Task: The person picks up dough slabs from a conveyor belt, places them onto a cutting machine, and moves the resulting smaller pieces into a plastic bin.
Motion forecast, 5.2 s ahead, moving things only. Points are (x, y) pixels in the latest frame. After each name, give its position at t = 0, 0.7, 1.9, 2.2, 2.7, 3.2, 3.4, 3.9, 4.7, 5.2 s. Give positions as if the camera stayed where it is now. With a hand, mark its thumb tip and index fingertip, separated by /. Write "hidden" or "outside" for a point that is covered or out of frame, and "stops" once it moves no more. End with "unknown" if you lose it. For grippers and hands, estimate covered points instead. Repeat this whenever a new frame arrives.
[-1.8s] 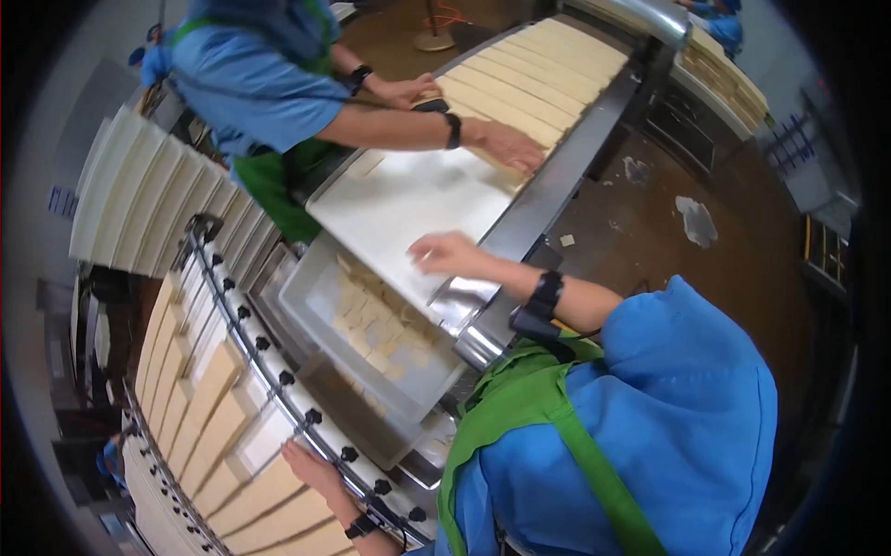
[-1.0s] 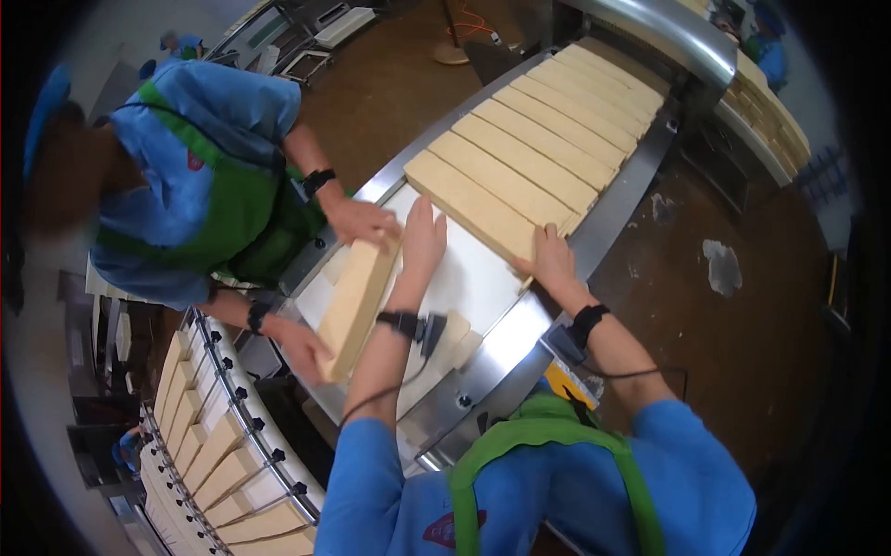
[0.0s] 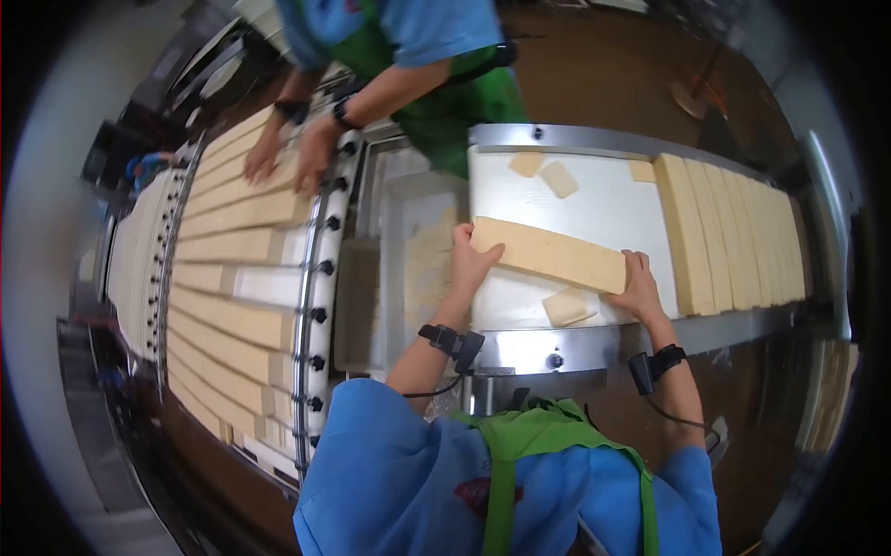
long pale dough slab: (548, 254) (308, 276) (240, 288) stops
long pale dough slab: (703, 234) (703, 234) (703, 234) (668, 223) (667, 231) (610, 240) (541, 246) (252, 429) (240, 455) (238, 448)
small dough end pieces: hidden hidden hidden (661, 309) hidden hidden hidden (330, 423) (298, 472) (289, 461)
left hand: (499, 242)/(475, 233) (260, 266)/(252, 265) (519, 297)/(530, 273) (654, 246)/(661, 222) (664, 177)/(662, 155) (567, 212)/(549, 186) (485, 228)/(464, 222) (199, 408)/(202, 404) (217, 425)/(211, 424) (222, 416)/(215, 414)
right hand: (607, 296)/(623, 249) (320, 274)/(315, 247) (692, 309)/(707, 306) (679, 290)/(701, 290) (679, 293)/(703, 290) (651, 302)/(670, 261) (607, 283)/(620, 236) (313, 429)/(304, 409) (282, 468)/(278, 458) (281, 458)/(268, 441)

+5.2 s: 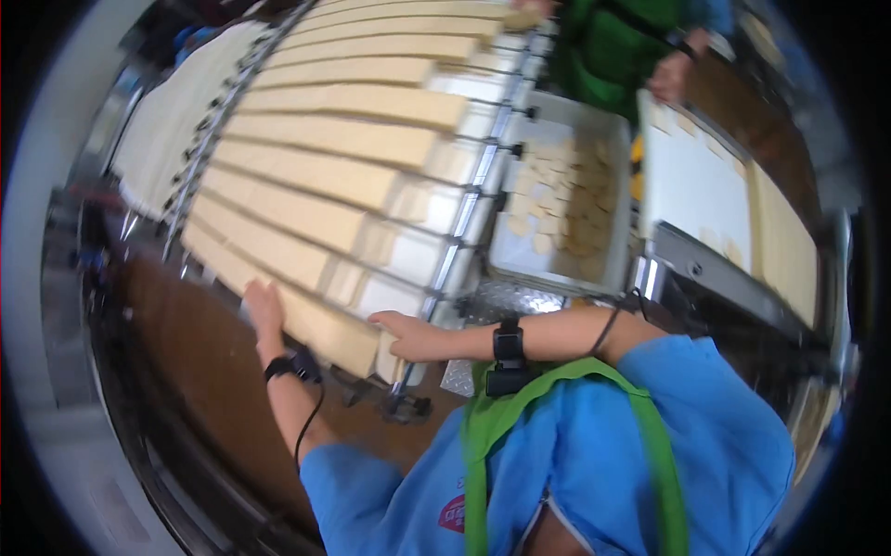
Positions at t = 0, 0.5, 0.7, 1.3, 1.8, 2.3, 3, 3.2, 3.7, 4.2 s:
long pale dough slab: (317, 327) (321, 299) (321, 299) (321, 299) hidden hidden hidden hidden hidden hidden
left hand: (273, 282)/(257, 281) (432, 187)/(419, 161) (519, 182)/(513, 158) (512, 185)/(495, 190) (511, 182)/(502, 185) (516, 180)/(514, 179) (524, 180)/(509, 190) (522, 184)/(514, 185) (533, 180)/(519, 188) (538, 183)/(530, 183)
right hand: (397, 347)/(372, 320) (640, 220)/(640, 207) (695, 244)/(693, 240) (719, 280)/(724, 275) (720, 283)/(726, 276) (723, 285)/(729, 278) (727, 288)/(733, 281) (727, 289)/(734, 282) (729, 291)/(736, 284) (734, 292)/(740, 285)

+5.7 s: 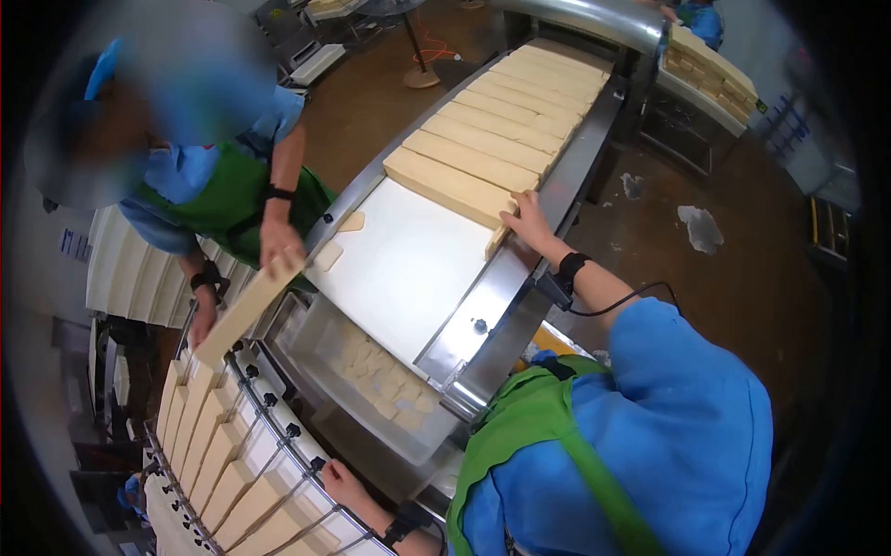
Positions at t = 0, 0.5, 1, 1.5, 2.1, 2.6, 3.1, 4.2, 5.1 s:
long pale dough slab: (445, 188) (440, 179) (450, 182) (404, 257) outside outside outside outside outside
small dough end pieces: hidden hidden hidden hidden (424, 536) outside outside (390, 434) hidden
left hand: (333, 459)/(333, 461) (395, 239)/(383, 226) (406, 167)/(394, 160) (370, 285)/(350, 292) outside outside outside outside outside
right hand: (503, 214)/(514, 196) (489, 219)/(501, 196) (488, 221)/(500, 193) (468, 237)/(447, 205) (411, 538)/(400, 534) outside outside (404, 423)/(379, 415) (422, 405)/(410, 403)

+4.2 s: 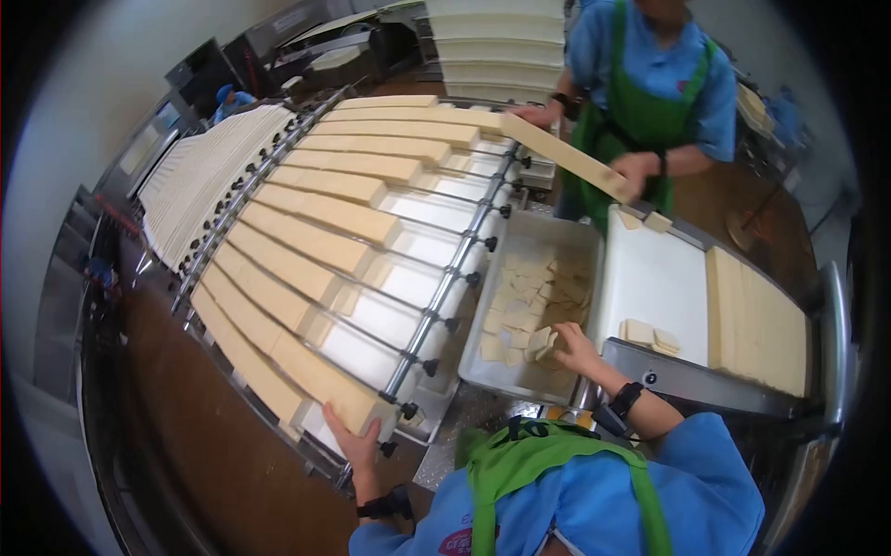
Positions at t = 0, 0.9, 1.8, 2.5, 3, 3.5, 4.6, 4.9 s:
long pale dough slab: (329, 382) (371, 386) (368, 384) (358, 378) (343, 379) (412, 363) (599, 300) (643, 281)
long pale dough slab: (731, 317) (731, 317) (731, 317) (731, 317) (731, 317) (731, 317) (730, 294) (729, 292)
left hand: (379, 423)/(329, 404) (375, 420)/(332, 403) (370, 418)/(332, 404) (369, 414)/(332, 404) (381, 413)/(383, 396) (377, 397)/(357, 382) (647, 316)/(655, 297) (701, 263)/(703, 249)
right hand: (560, 352)/(556, 326) (584, 361)/(580, 350) (584, 363)/(581, 351) (584, 361)/(580, 350) (583, 361)/(580, 351) (578, 361)/(575, 351) (702, 347)/(716, 350) (703, 348)/(718, 348)

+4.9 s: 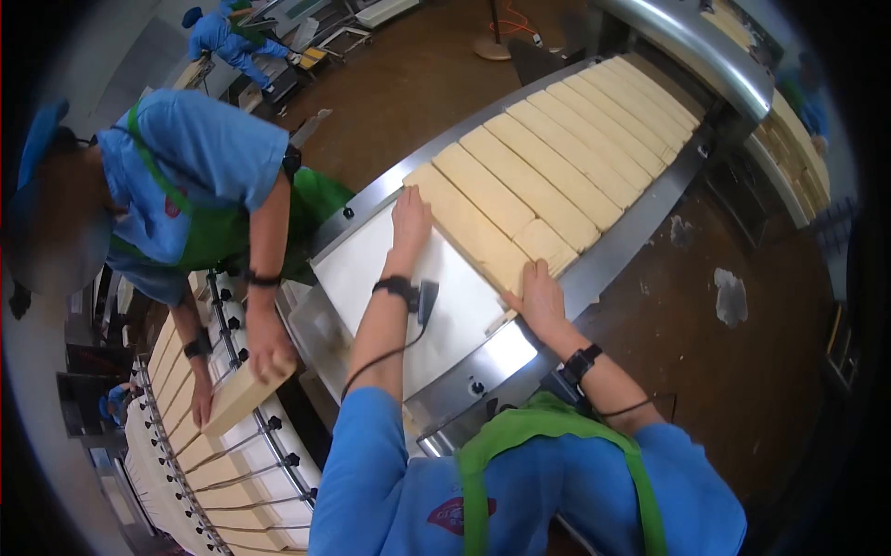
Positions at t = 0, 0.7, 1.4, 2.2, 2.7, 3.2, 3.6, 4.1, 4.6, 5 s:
long pale dough slab: (466, 229) (407, 303) (316, 543) (285, 549) (267, 547) (267, 539) (278, 541) (292, 543) stops
long pale dough slab: (529, 189) (529, 189) (529, 189) (529, 189) (529, 189) (488, 212) (479, 216) (480, 227) (434, 280) (319, 406)
small dough end pieces: hidden hidden (345, 540) (318, 515) hidden hidden hidden hidden hidden hidden
left hand: (426, 206)/(415, 188) (365, 313)/(343, 311) (277, 538)/(279, 533) (328, 540)/(321, 538) (321, 534)/(316, 538) (323, 526)/(313, 522) (379, 395)/(369, 377) (436, 185)/(425, 167) (374, 291)/(349, 281) (268, 434)/(261, 441)
right hand: (509, 296)/(529, 275) (484, 305)/(477, 259) (338, 542)/(329, 531) (317, 509)/(295, 500) (411, 388)/(401, 374) (522, 287)/(545, 267) (514, 285)/(539, 263) (512, 291)/(535, 267) (501, 310)/(499, 257) (376, 386)/(343, 354)

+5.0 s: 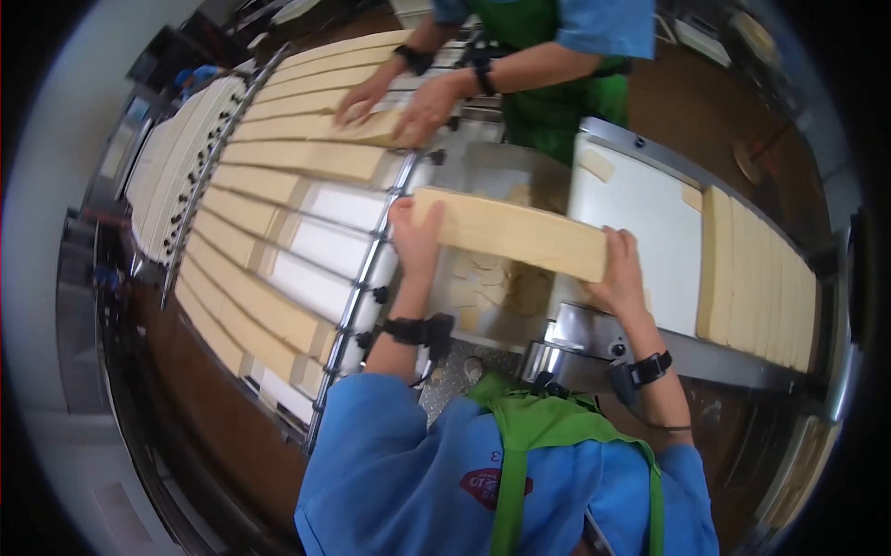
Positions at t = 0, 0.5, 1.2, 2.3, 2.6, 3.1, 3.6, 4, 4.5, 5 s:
long pale dough slab: (508, 234) (307, 298) (305, 281) (279, 267) stops
long pale dough slab: (713, 264) (713, 264) (713, 264) (700, 259) (658, 248) (448, 234) (321, 248) (286, 236) (302, 232) (302, 232)
long pale dough slab: (727, 270) (727, 270) (727, 270) (727, 270) (727, 270) (727, 270) (727, 270) (727, 270) (687, 248) (672, 252)
small dough end pieces: hidden (354, 320) (417, 283) hidden hidden hidden hidden hidden hidden hidden
left hand: (436, 204)/(413, 201) (278, 252)/(276, 259) (274, 245)/(263, 237) (704, 208)/(703, 189) (632, 199)/(623, 173) (352, 194)/(352, 194) (283, 221)/(274, 219) (359, 260)/(362, 248) (459, 235)/(463, 208) (694, 201)/(700, 185)
right hand: (587, 273)/(608, 226) (356, 315)/(355, 291) (427, 282)/(440, 247) (691, 321)/(713, 322) (680, 320)/(705, 298) (520, 279)/(549, 222) (366, 257)/(368, 225) (383, 261)/(379, 233) (676, 318)/(701, 319) (685, 318)/(706, 321)

